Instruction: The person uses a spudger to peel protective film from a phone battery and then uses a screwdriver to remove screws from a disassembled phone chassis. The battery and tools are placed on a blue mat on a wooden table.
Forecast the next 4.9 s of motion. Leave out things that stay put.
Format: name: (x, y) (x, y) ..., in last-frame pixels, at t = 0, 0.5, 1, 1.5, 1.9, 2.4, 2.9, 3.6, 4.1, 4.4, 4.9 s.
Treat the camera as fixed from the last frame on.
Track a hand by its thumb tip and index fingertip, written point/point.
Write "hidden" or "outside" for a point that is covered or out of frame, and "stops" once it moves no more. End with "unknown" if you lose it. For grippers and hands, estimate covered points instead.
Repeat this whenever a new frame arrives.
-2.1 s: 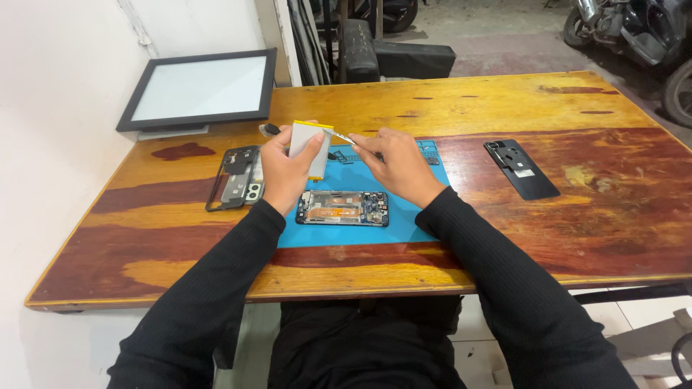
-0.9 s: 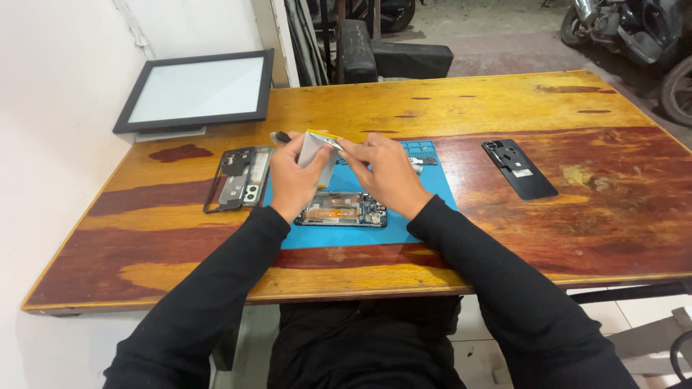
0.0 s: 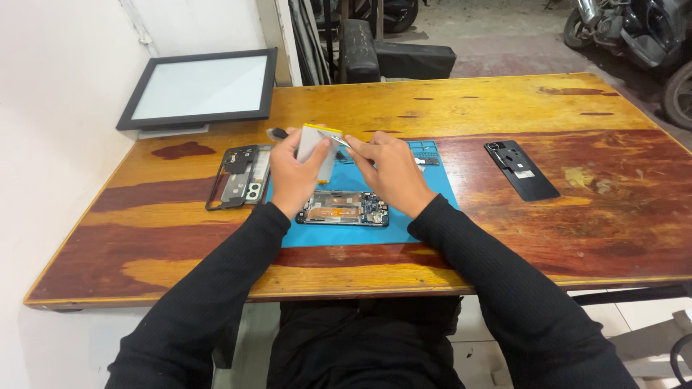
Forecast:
white battery with yellow edges: (319, 153) (305, 145) (318, 156) (319, 147) (310, 143) (311, 141) (313, 146) (326, 158) stops
metal spudger: (347, 145) (366, 139) (366, 139) (363, 148) (362, 163) (363, 165) (361, 135) (363, 143) (353, 156) (351, 158) (348, 160)
black brush: (281, 134) (296, 138) (313, 150) (314, 144) (317, 141) (319, 138) (321, 145) (326, 157) (329, 159) (327, 156) (298, 137)
left hand: (326, 143)/(325, 138) (312, 129)/(310, 125) (317, 129)/(326, 142) (295, 119)/(320, 122) (277, 115)/(321, 121) (276, 115)/(318, 119) (281, 118)/(322, 118) (305, 127)/(334, 139) (310, 130)/(336, 143) (303, 127)/(334, 133) (305, 128)/(338, 130)
right hand: (349, 153)/(345, 137) (366, 143)/(363, 131) (356, 148)/(359, 140) (348, 145)/(354, 143) (349, 168)/(361, 169) (353, 171)/(369, 176) (361, 146)/(365, 148) (360, 144)/(359, 146) (349, 157)/(346, 159) (349, 160)/(345, 160) (345, 161)/(343, 163)

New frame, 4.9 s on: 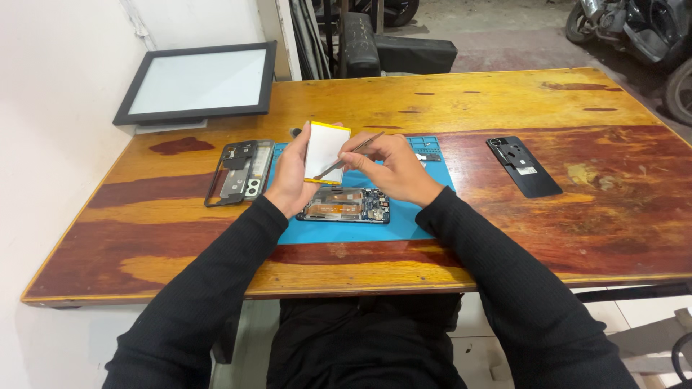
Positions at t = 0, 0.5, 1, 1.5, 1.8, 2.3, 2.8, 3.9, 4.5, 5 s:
white battery with yellow edges: (327, 152) (326, 151) (322, 149) (317, 146) (319, 149) (314, 142) (315, 144) (327, 152) stops
metal spudger: (348, 157) (345, 159) (353, 153) (362, 146) (356, 152) (368, 142) (368, 142) (362, 145) (362, 138) (365, 135)
black brush: (297, 133) (295, 132) (328, 150) (326, 147) (327, 149) (324, 142) (325, 143) (332, 151) stops
left hand: (305, 124)/(339, 126) (300, 123)/(339, 126) (298, 122)/(334, 122) (292, 118)/(330, 119) (294, 120)/(331, 121) (287, 115)/(327, 115) (288, 115)/(329, 115) (302, 123)/(336, 129) stops
right hand: (346, 158)/(343, 160) (343, 162)/(340, 161) (352, 154)/(345, 155) (360, 148)/(355, 152) (354, 153)/(348, 158) (366, 144)/(364, 147) (364, 143)/(363, 147) (359, 147)/(356, 149) (360, 139)/(356, 138) (362, 136)/(358, 134)

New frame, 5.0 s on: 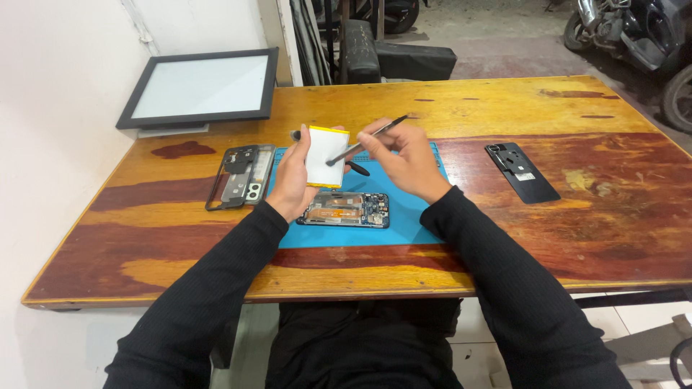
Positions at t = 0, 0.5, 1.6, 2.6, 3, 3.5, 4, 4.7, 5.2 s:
metal spudger: (367, 139) (364, 141) (356, 149) (352, 148) (351, 150) (349, 158) (348, 158) (376, 136) (383, 132)
black brush: (331, 155) (328, 154) (333, 156) (334, 155) (333, 154) (309, 136) (306, 135) (341, 156) (361, 130)
left hand: (302, 127)/(338, 130) (300, 127)/(335, 129) (303, 127)/(340, 133) (291, 124)/(347, 137) (291, 127)/(345, 132) (291, 126)/(345, 132) (288, 127)/(342, 131) (331, 139)/(344, 137) (326, 139)/(332, 133)
right hand: (363, 140)/(359, 138) (362, 142)/(358, 140) (353, 150)/(352, 147) (354, 150)/(350, 152) (352, 153)/(348, 156) (347, 160)/(346, 160) (344, 159)/(343, 161) (372, 134)/(369, 140) (376, 142)/(383, 138)

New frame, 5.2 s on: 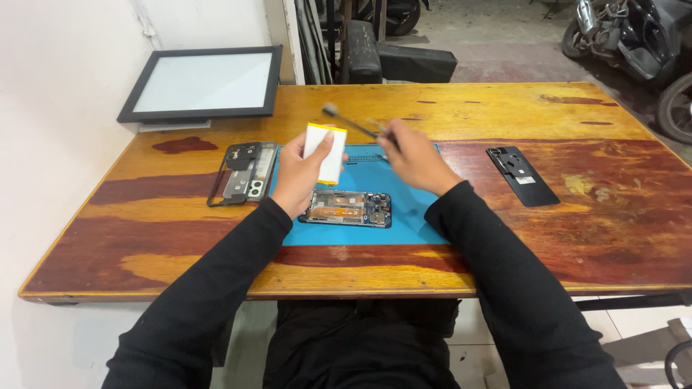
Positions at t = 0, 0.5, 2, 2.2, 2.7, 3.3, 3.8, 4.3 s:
white battery with yellow edges: (324, 155) (292, 147) (332, 154) (333, 157) stops
metal spudger: (387, 133) (390, 137) (404, 119) (392, 122) (399, 117) (386, 128) (364, 148) (359, 146)
black brush: (365, 130) (374, 140) (356, 160) stops
left hand: (331, 138)/(336, 133) (296, 121)/(300, 137) (306, 123)/(349, 131) (304, 124)/(348, 131) (309, 126)/(352, 133) (308, 126)/(351, 135) (307, 126)/(352, 136) (295, 124)/(354, 144)
right hand: (380, 142)/(386, 138) (387, 143)/(396, 143) (407, 108)/(403, 113) (394, 115)/(393, 116) (401, 111)/(397, 112) (384, 124)/(381, 126) (364, 145)/(360, 147) (359, 146)/(353, 145)

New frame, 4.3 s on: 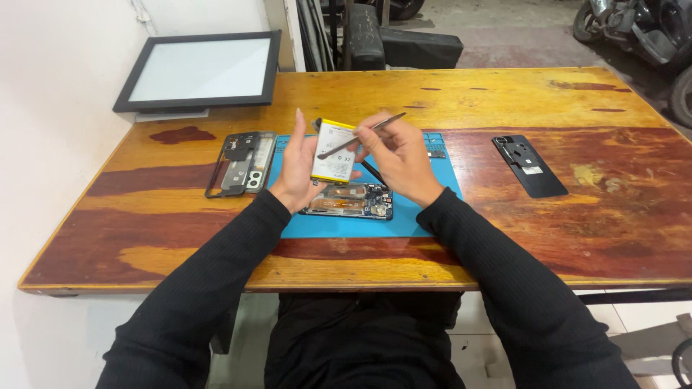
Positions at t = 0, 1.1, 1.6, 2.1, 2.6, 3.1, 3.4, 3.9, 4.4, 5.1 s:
white battery with yellow edges: (335, 151) (327, 142) (325, 141) stops
metal spudger: (361, 136) (352, 139) (353, 149) (356, 149) (355, 143) (356, 148) (355, 148) (360, 124) (374, 132) (382, 142)
black brush: (355, 155) (344, 145) (302, 119) (300, 118) (342, 142) (300, 119) (300, 118) (344, 141) (356, 126) (348, 141)
left hand: (295, 113)/(356, 134) (275, 105)/(347, 120) (270, 105)/(344, 115) (266, 103)/(346, 113) (268, 106)/(342, 115) (267, 105)/(344, 114) (267, 105)/(343, 116) (266, 104)/(343, 113) (262, 104)/(338, 110) (272, 102)/(343, 113)
right hand: (360, 136)/(355, 135) (359, 144)/(353, 133) (361, 155)/(353, 146) (364, 152)/(351, 141) (363, 149)/(350, 140) (362, 153)/(349, 143) (362, 152)/(348, 140) (365, 139)/(366, 129) (371, 139)/(380, 150) (369, 156)/(370, 151)

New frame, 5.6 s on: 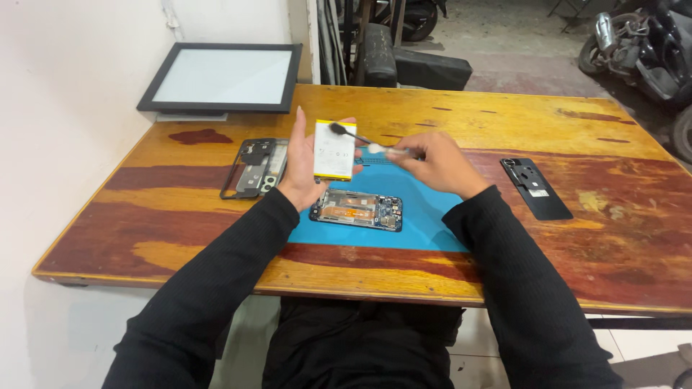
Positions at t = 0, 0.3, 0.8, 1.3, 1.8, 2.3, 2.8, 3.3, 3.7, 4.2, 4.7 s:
white battery with yellow edges: (334, 150) (331, 152) (328, 168) (320, 172) (316, 171) stops
metal spudger: (401, 152) (407, 145) (425, 168) (416, 181) (393, 192) (392, 194) (389, 194) (396, 140) (410, 155) (399, 175) (397, 194)
black brush: (378, 146) (388, 145) (412, 174) (406, 189) stops
open phone chassis: (356, 210) (356, 210) (356, 210) (356, 210) (355, 212) (356, 242) (356, 244) (356, 238) (355, 230) stops
left hand: (296, 110)/(354, 120) (304, 111)/(353, 124) (350, 161)/(327, 158) (338, 172)/(327, 157) (351, 199)/(345, 182) (354, 242)/(355, 207) (352, 245)/(360, 196) (364, 234)/(369, 189) (363, 218)/(364, 191) (364, 215)/(367, 188) (365, 220)/(370, 191)
right hand: (391, 165)/(395, 169) (399, 162)/(400, 161) (423, 180)/(436, 177) (414, 200)/(426, 187) (390, 218)/(394, 197) (400, 229)/(391, 191) (393, 228)/(399, 201) (395, 154)/(400, 150) (413, 168)/(385, 131) (397, 180)/(394, 173) (398, 197)/(398, 195)

